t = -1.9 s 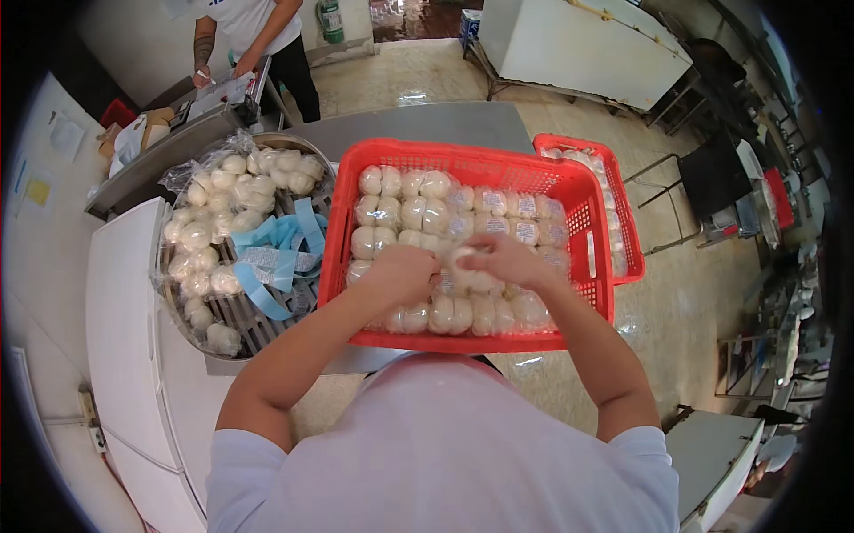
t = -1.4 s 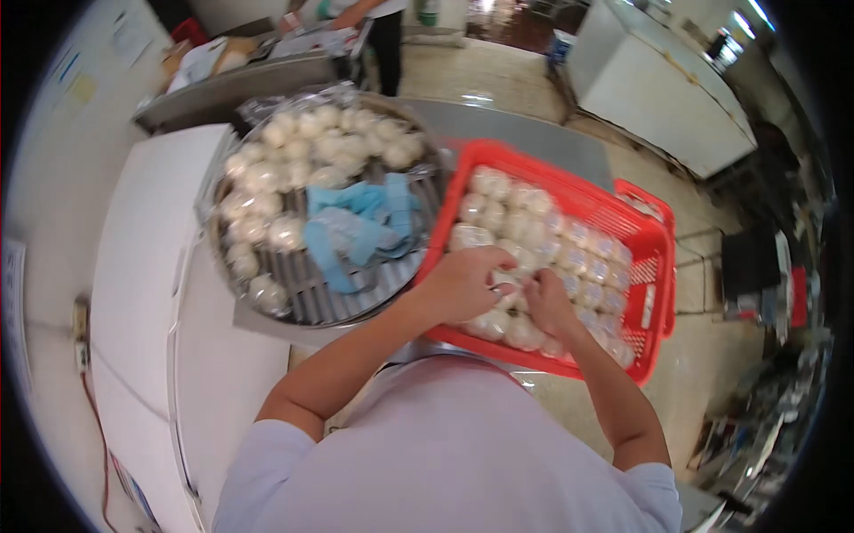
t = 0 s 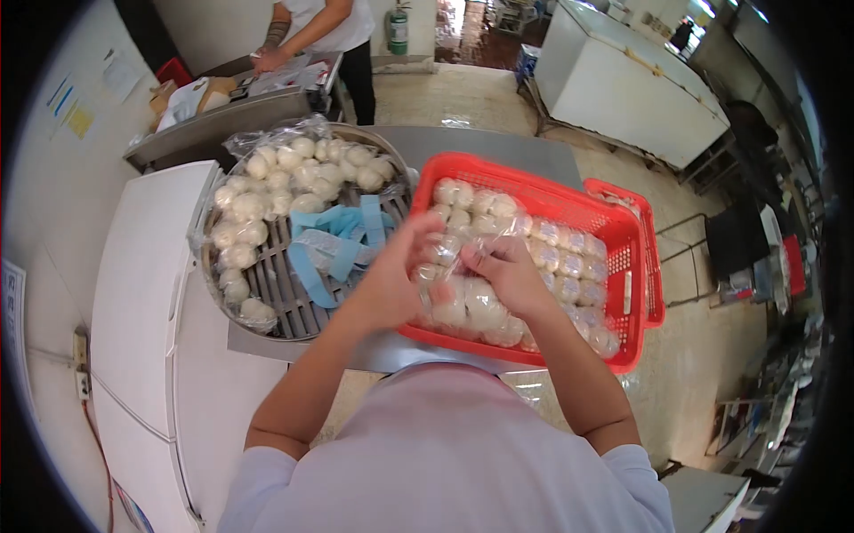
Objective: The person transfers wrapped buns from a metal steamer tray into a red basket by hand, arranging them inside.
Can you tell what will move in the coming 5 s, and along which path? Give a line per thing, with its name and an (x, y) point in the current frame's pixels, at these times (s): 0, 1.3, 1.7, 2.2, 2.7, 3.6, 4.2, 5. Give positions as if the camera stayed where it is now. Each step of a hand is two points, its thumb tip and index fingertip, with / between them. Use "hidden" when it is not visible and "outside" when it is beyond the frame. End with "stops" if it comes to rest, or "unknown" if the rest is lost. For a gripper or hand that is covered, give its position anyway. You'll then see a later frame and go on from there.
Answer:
wrapped white bun pack: (470, 296) (526, 304) (509, 295) (509, 295) hidden hidden hidden hidden
wrapped white bun pack: (342, 165) (342, 165) (342, 165) (340, 166) (442, 275) (564, 307) (557, 309) (538, 301)
left hand: (454, 285)/(442, 224) (523, 307)/(523, 287) (351, 198)/(344, 184) (325, 164)/(323, 161) (466, 278)/(456, 221) (568, 317)/(557, 301) (556, 319)/(558, 288) (297, 231)/(310, 208)
right hand: (457, 251)/(456, 264) (531, 291)/(540, 286) (525, 277)/(534, 284) (522, 269)/(531, 267) (436, 280)/(435, 270) (572, 290)/(576, 287) (568, 284)/(570, 307) (543, 278)/(558, 272)

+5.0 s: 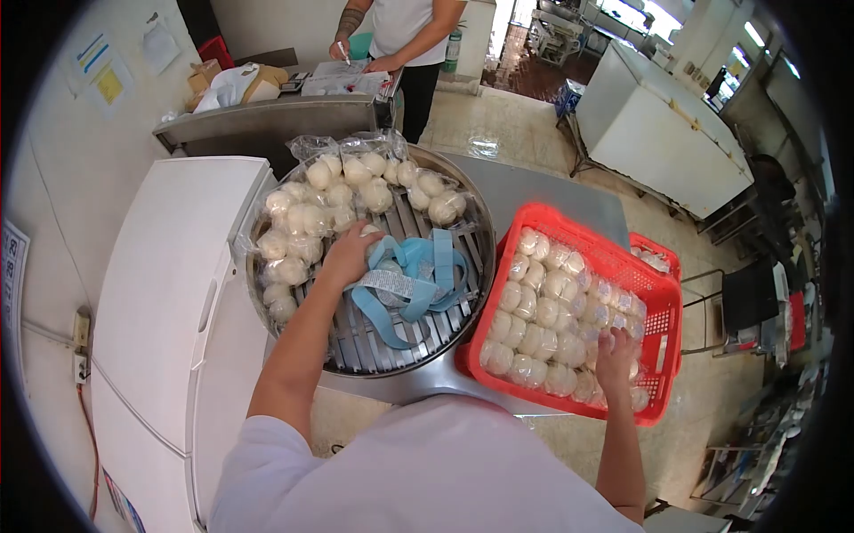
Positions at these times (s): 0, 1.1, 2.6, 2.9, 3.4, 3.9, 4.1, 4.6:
wrapped white bun pack: (366, 235) (425, 294) (617, 344) (672, 337) (623, 371) (615, 369) (621, 362) (615, 359)
left hand: (363, 256)/(379, 234) (407, 275)/(430, 256) (625, 348)/(628, 362) (637, 377)/(633, 347) (626, 379)/(627, 356) (629, 381)/(632, 353) (631, 383)/(631, 358) (610, 346)/(609, 315)
right hand: (603, 335)/(613, 329) (496, 300)/(501, 257) (624, 367)/(646, 332) (680, 348)/(690, 333) (640, 377)/(639, 371) (624, 365)/(629, 366) (624, 371)/(627, 359) (624, 364)/(632, 340)

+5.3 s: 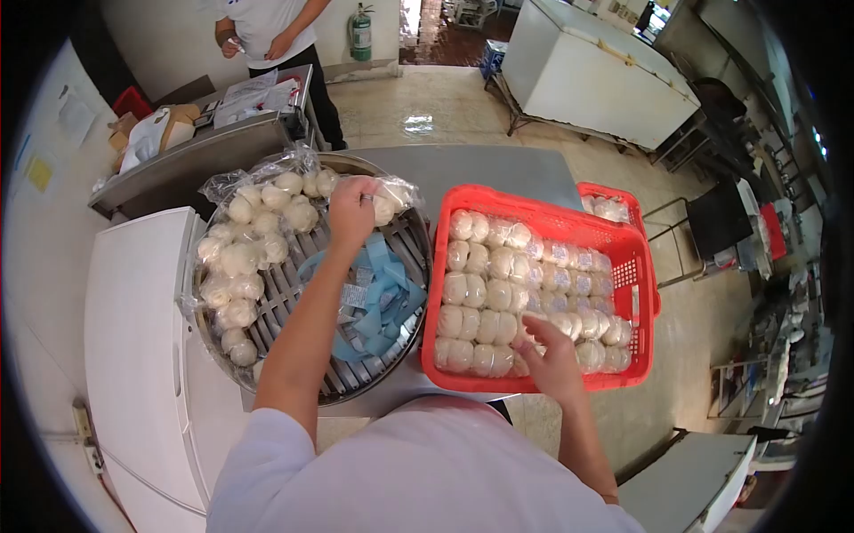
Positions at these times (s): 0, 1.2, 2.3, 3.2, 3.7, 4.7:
wrapped white bun pack: (387, 203) (547, 296) stops
wrapped white bun pack: (353, 198) (353, 198) (367, 191) (550, 325) (589, 286) (544, 251)
left hand: (368, 189)/(372, 184) (536, 264)/(524, 253) (360, 185)/(358, 180) (558, 309)/(558, 300) (586, 289)/(584, 303) (484, 271)/(474, 249)
right hand: (515, 343)/(526, 321) (546, 288)/(547, 284) (530, 284)/(548, 261) (552, 274)/(545, 282) (584, 306)/(597, 264) (532, 245)/(540, 252)

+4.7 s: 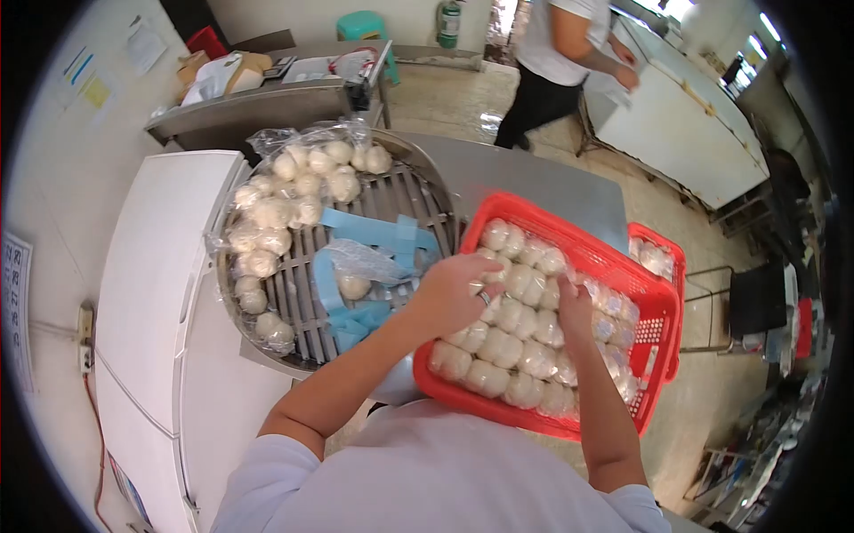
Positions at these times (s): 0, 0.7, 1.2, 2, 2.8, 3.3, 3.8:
wrapped white bun pack: (371, 159) (365, 157) (515, 335) (563, 299) stops
wrapped white bun pack: (250, 199) (250, 199) (250, 199) (250, 199) (250, 199) (238, 226) (395, 361)
left hand: (499, 290)/(496, 264) (344, 147)/(348, 138) (544, 375)/(542, 311) (571, 361)/(575, 318) (460, 322)/(460, 306) (249, 236)/(248, 224) (381, 360)/(390, 358)
right hand: (562, 275)/(570, 284) (562, 286)/(596, 281) (551, 301)/(533, 300) (592, 269)/(594, 278) (563, 290)/(579, 291) (539, 299)/(571, 281) (384, 362)/(375, 314)

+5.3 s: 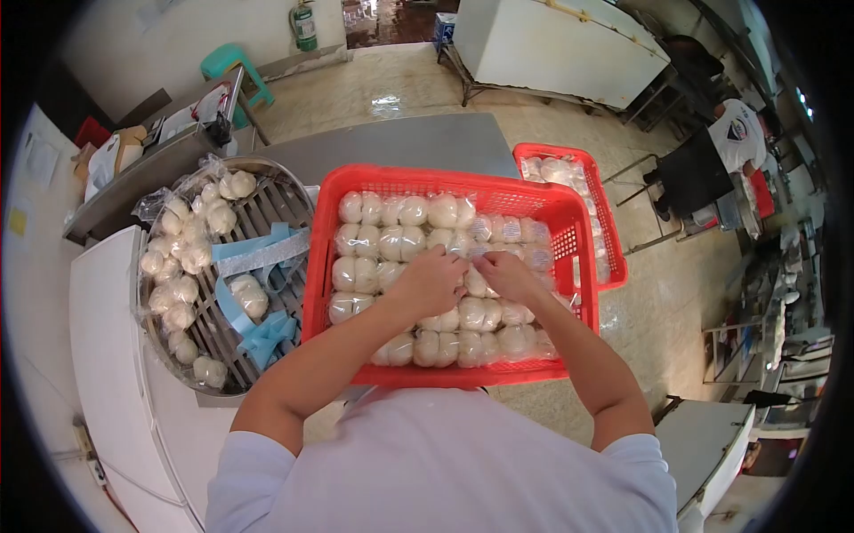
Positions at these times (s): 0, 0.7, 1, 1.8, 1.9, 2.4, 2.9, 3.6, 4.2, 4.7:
wrapped white bun pack: (248, 296) (256, 304) (255, 293) (402, 347) (428, 327) (573, 217) (512, 279) (497, 275) hidden hidden
wrapped white bun pack: (209, 372) (209, 372) (209, 372) (209, 372) (209, 372) (209, 372) (209, 372) (209, 372) (211, 373) (220, 352)
left hand: (461, 295)/(463, 272) (266, 294)/(250, 269) (237, 316)/(229, 300) (395, 333)/(412, 305) (442, 352)/(428, 274) (540, 259)/(529, 251) (501, 293)/(499, 268) (494, 304)/(498, 271) (212, 375)/(201, 354) (182, 363)/(182, 360)
right hand: (475, 260)/(481, 269) (459, 260)/(476, 260) (460, 259)/(473, 262) (388, 332)/(398, 319) (424, 306)/(438, 313) (561, 225)/(577, 199) (504, 264)/(507, 269) (497, 272)/(507, 262) (357, 277)/(371, 254) (210, 372)/(200, 338)

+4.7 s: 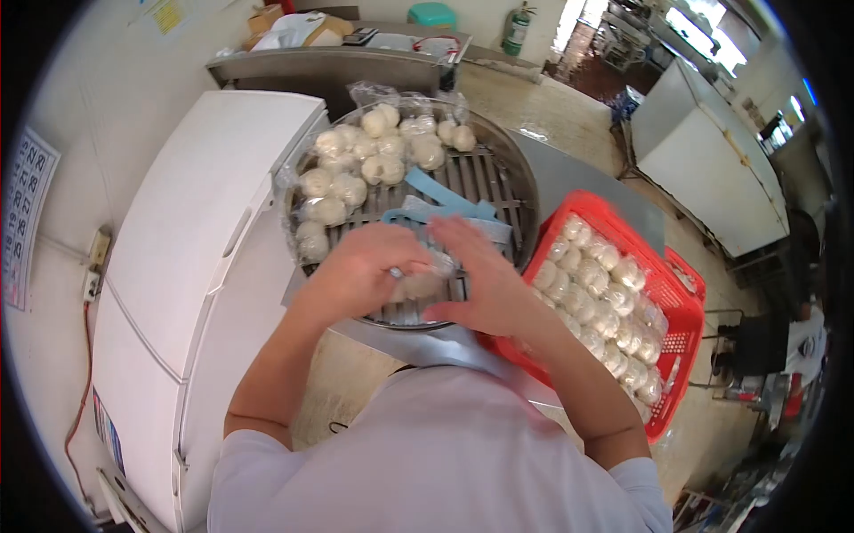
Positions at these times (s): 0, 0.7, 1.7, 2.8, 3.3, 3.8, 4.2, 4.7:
wrapped white bun pack: (420, 277) (658, 335) (651, 356) (649, 349) (663, 352) (683, 356) (705, 361) hidden
wrapped white bun pack: (348, 189) (348, 189) (348, 189) (348, 189) (347, 189) (381, 193) (522, 319) (646, 339)
left hand: (406, 266)/(422, 264) (655, 317)/(658, 339) (646, 366)/(651, 344) (597, 324)/(605, 299) (366, 222)/(356, 200) (373, 172)/(378, 167) (592, 328)/(604, 293) (677, 328)/(674, 334)
right hand: (432, 293)/(439, 254) (645, 348)/(678, 317) (647, 348)/(647, 349) (639, 332)/(639, 334) (644, 315)/(646, 322) (583, 300)/(598, 282) (556, 315)/(557, 287) (665, 353)/(696, 326)

